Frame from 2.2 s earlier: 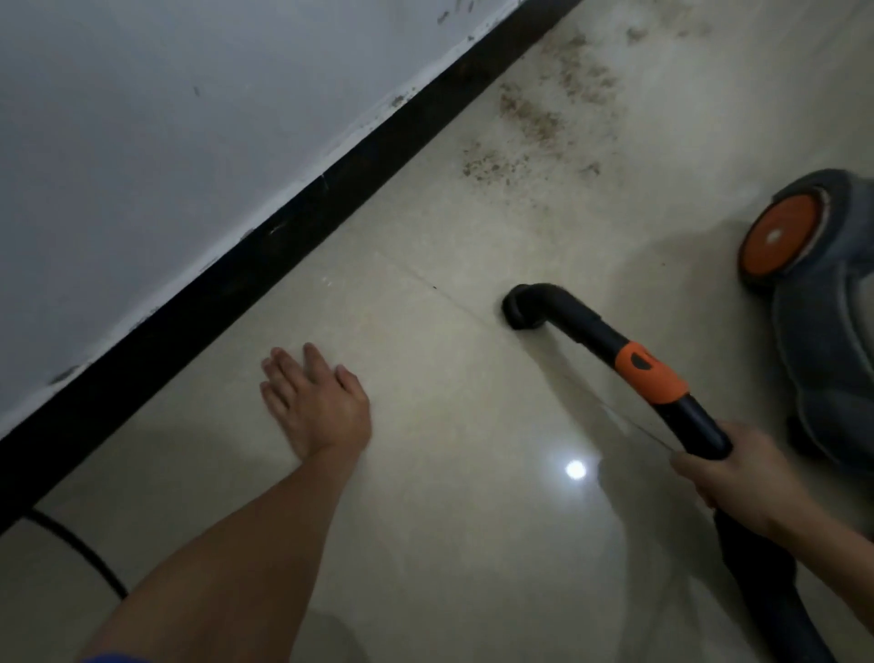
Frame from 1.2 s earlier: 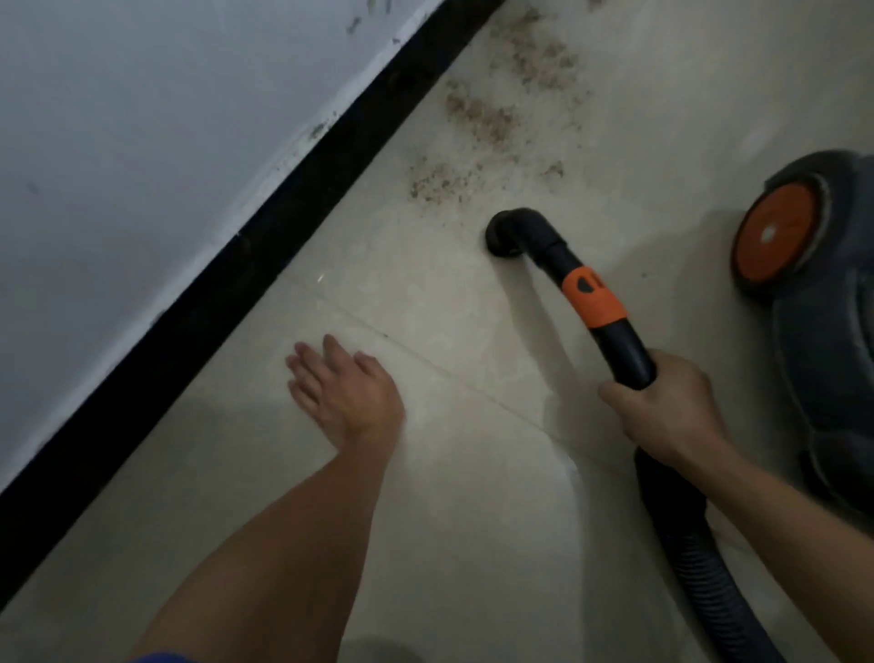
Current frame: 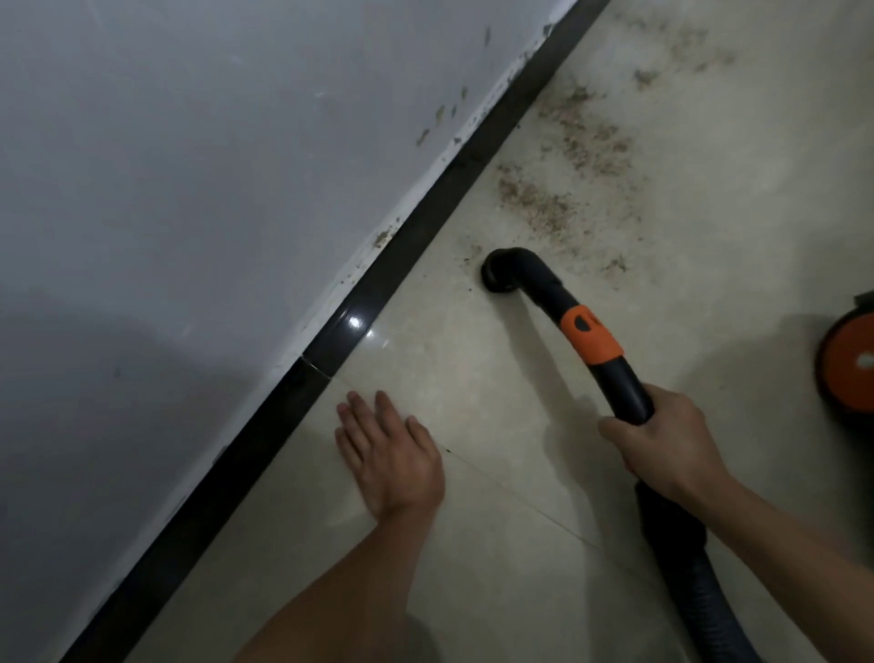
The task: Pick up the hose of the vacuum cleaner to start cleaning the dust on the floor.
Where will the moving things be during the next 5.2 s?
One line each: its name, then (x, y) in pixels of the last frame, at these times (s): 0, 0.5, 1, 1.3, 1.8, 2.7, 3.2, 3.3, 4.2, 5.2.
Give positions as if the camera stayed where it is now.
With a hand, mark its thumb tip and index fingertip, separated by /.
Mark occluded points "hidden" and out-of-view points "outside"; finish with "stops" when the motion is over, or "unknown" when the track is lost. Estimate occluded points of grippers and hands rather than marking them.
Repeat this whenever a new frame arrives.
black vacuum hose with orange-banded handle and brush nozzle: (591, 335) (547, 315) (503, 353) (541, 289) (757, 397) (615, 313) (592, 242) (582, 228) (585, 292) outside
left hand: (408, 424)/(379, 402) (408, 423)/(379, 402) (408, 422)/(379, 402) (407, 422)/(377, 400) (407, 424)/(375, 402) (408, 425)/(379, 404) (408, 425)/(378, 403) (409, 425)/(379, 403) (407, 425)/(376, 404) (423, 489)/(408, 448)
right hand: (607, 427)/(621, 425) (569, 402)/(579, 395) (533, 440)/(542, 432) (557, 371)/(566, 359) (743, 496)/(760, 517) (621, 399)/(632, 398) (592, 321)/(604, 317) (582, 305)/(595, 299) (595, 377)/(608, 372) outside

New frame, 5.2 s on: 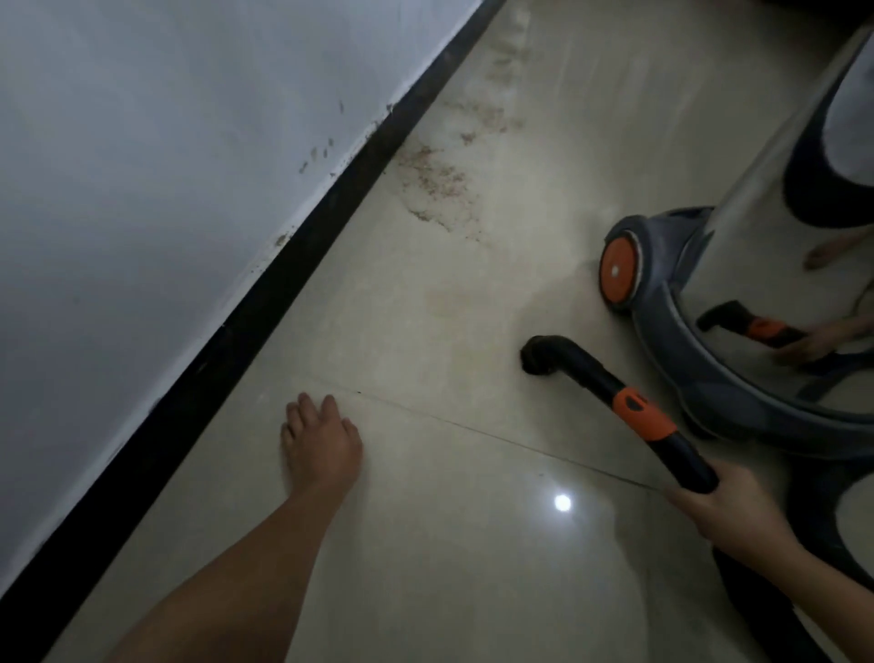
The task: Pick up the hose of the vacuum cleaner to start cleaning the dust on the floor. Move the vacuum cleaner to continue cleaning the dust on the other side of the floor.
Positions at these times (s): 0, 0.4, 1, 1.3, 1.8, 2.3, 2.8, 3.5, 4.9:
black vacuum hose with orange-banded handle and brush nozzle: (643, 414) (636, 371) (624, 341) (572, 294) (505, 245) (458, 213) (474, 233) (621, 353) outside
grey and orange canister vacuum cleaner: (778, 280) (778, 280) (778, 280) (778, 280) (778, 280) (778, 280) (778, 280) (778, 280) outside
left hand: (341, 422)/(325, 398) (366, 448)/(352, 414) (382, 383)/(367, 361) (394, 328)/(375, 318) (396, 329)/(374, 314) (396, 320)/(375, 312) (394, 324)/(374, 312) (461, 421)/(444, 430) outside
right hand: (672, 501)/(681, 496) (636, 445)/(646, 438) (620, 409)/(638, 403) (572, 347)/(587, 342) (509, 290)/(520, 283) (467, 255)/(477, 245) (487, 282)/(499, 273) (673, 432)/(691, 412) outside

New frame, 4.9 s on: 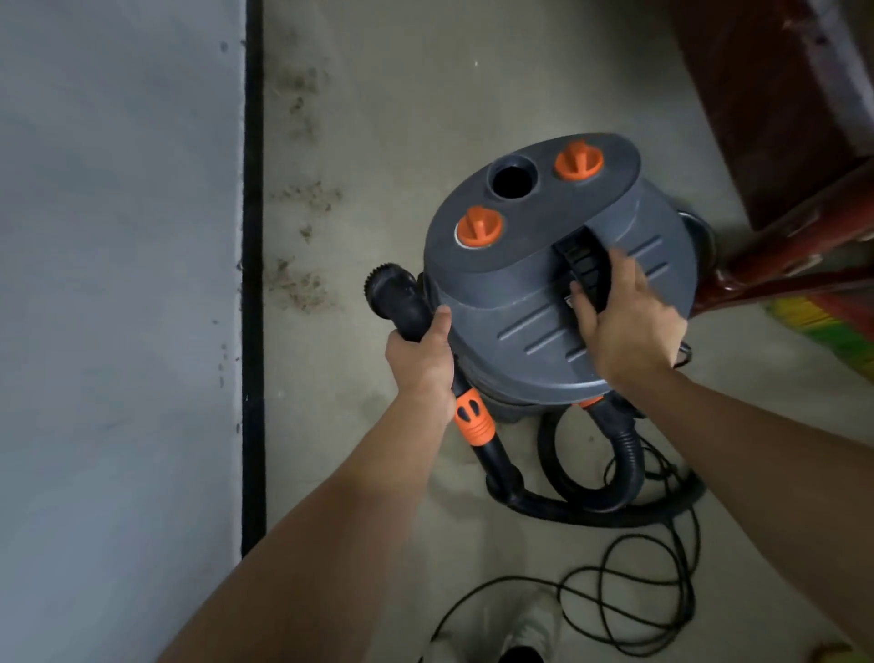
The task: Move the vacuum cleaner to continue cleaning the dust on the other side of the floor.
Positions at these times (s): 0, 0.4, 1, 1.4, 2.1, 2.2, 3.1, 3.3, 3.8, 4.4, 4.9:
black vacuum hose with orange-banded handle and brush nozzle: (474, 417) (492, 322) (452, 155) (475, 73) (451, 26) (414, 31) (350, 253) (369, 268) (413, 298) (383, 301) (363, 305)
grey and orange canister vacuum cleaner: (560, 273) (553, 201) (537, 99) (547, 33) outside (355, 231) stops
left hand: (449, 309)/(435, 323) (470, 233)/(449, 245) (446, 74)/(428, 92) outside/(443, 20) outside outside (295, 291)/(301, 307) (314, 337)/(310, 347) (316, 357)/(304, 354) stops
right hand: (579, 285)/(615, 254) (582, 184)/(607, 149) (551, 43)/(576, 14) outside outside outside (361, 274)/(363, 265) (382, 288)/(384, 280) (424, 317)/(426, 313) (394, 319)/(396, 315) (375, 322)/(378, 317)

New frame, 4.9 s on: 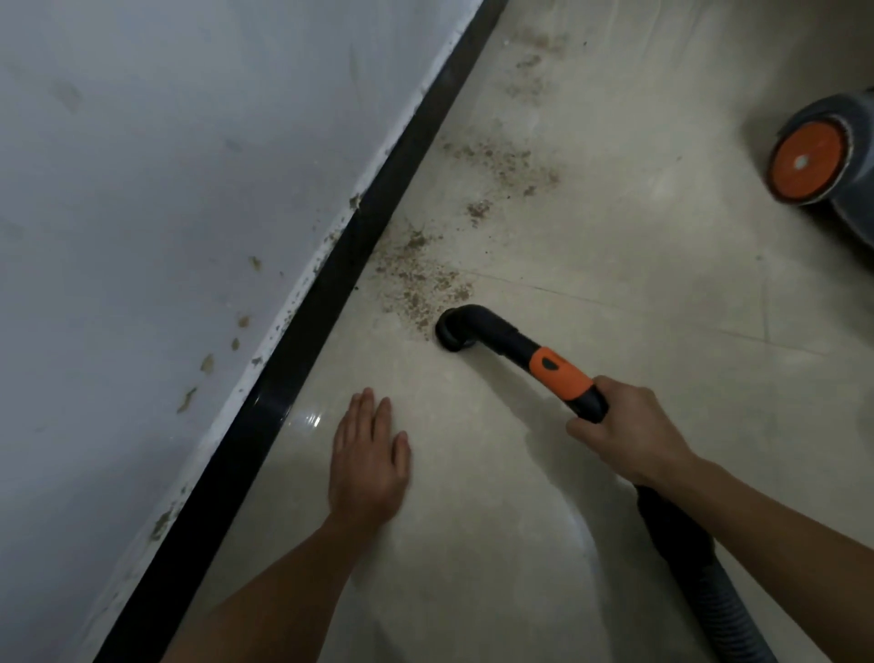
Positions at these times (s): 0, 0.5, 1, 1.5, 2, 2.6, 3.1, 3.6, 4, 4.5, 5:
black vacuum hose with orange-banded handle and brush nozzle: (561, 375) (527, 348) (474, 315) (449, 291) (582, 362) (541, 319) (497, 302) (479, 247) (476, 254) (440, 275) (654, 334)
left hand: (399, 436)/(384, 409) (398, 435)/(383, 406) (398, 432)/(384, 401) (397, 433)/(384, 404) (396, 435)/(382, 409) (389, 399)/(371, 378) stops
right hand: (573, 424)/(589, 417) (538, 394)/(552, 384) (487, 355)/(500, 346) (458, 332)/(470, 320) (593, 412)/(604, 402) (549, 362)/(561, 355) (510, 342)/(520, 332) (487, 284)/(497, 277) (489, 293)/(496, 282) (447, 325)/(460, 307) (655, 399)/(665, 384)

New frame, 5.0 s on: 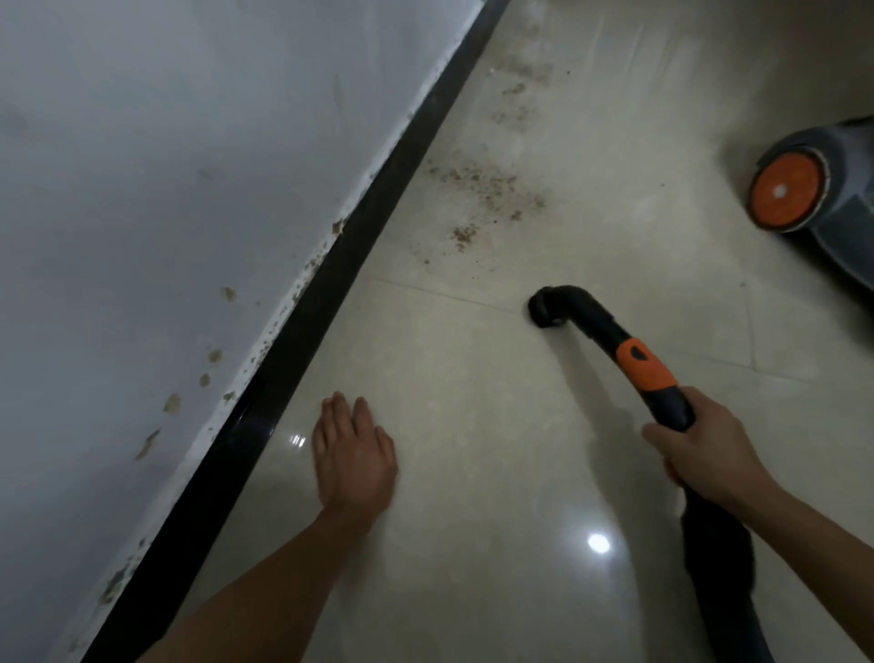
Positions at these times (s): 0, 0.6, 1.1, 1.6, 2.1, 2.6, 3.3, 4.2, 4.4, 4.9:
black vacuum hose with orange-banded handle and brush nozzle: (646, 366) (545, 294) (471, 247) (551, 291) (565, 257) (533, 237) (486, 224) (650, 282) (716, 258) (659, 218)
left hand: (375, 432)/(356, 409) (403, 332)/(380, 313) (403, 328)/(381, 316) (403, 330)/(381, 317) (416, 306)/(386, 298) (417, 307)/(388, 300) (415, 306)/(386, 300) (450, 287)/(425, 273) (459, 287)/(430, 273) (461, 282)/(430, 268)
right hand: (649, 435)/(658, 420) (554, 348)/(559, 329) (483, 288)/(488, 269) (575, 338)/(580, 316) (579, 302)/(587, 288) (547, 278)/(554, 263) (509, 260)/(513, 242) (681, 327)/(689, 311) (735, 307)/(742, 296) (671, 266)/(681, 256)

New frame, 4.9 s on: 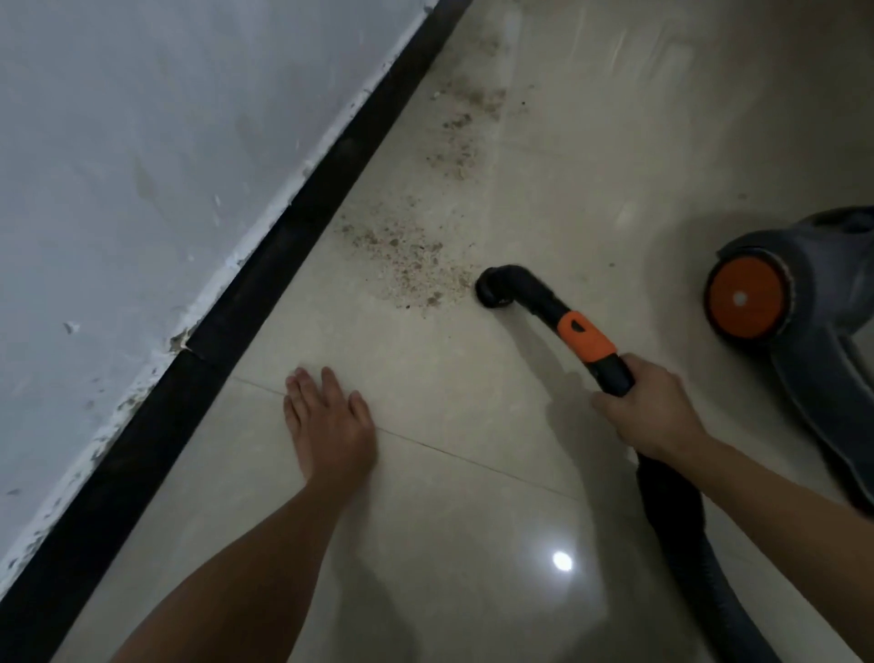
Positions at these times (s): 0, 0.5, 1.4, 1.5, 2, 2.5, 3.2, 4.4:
black vacuum hose with orange-banded handle and brush nozzle: (586, 338) (533, 341) (462, 266) (453, 250) (407, 235) (485, 316) (407, 233) (720, 324)
left hand: (351, 394)/(318, 370) (352, 394)/(319, 369) (352, 362)/(323, 339) (353, 361)/(323, 338) (351, 358)/(322, 338) (350, 362)/(322, 341) (352, 361)/(325, 343) (372, 362)/(355, 340)
right hand: (596, 401)/(608, 391) (554, 398)/(562, 385) (480, 314)/(487, 304) (468, 297)/(477, 287) (429, 281)/(435, 269) (509, 372)/(517, 358) (419, 281)/(431, 268) (705, 378)/(724, 372)

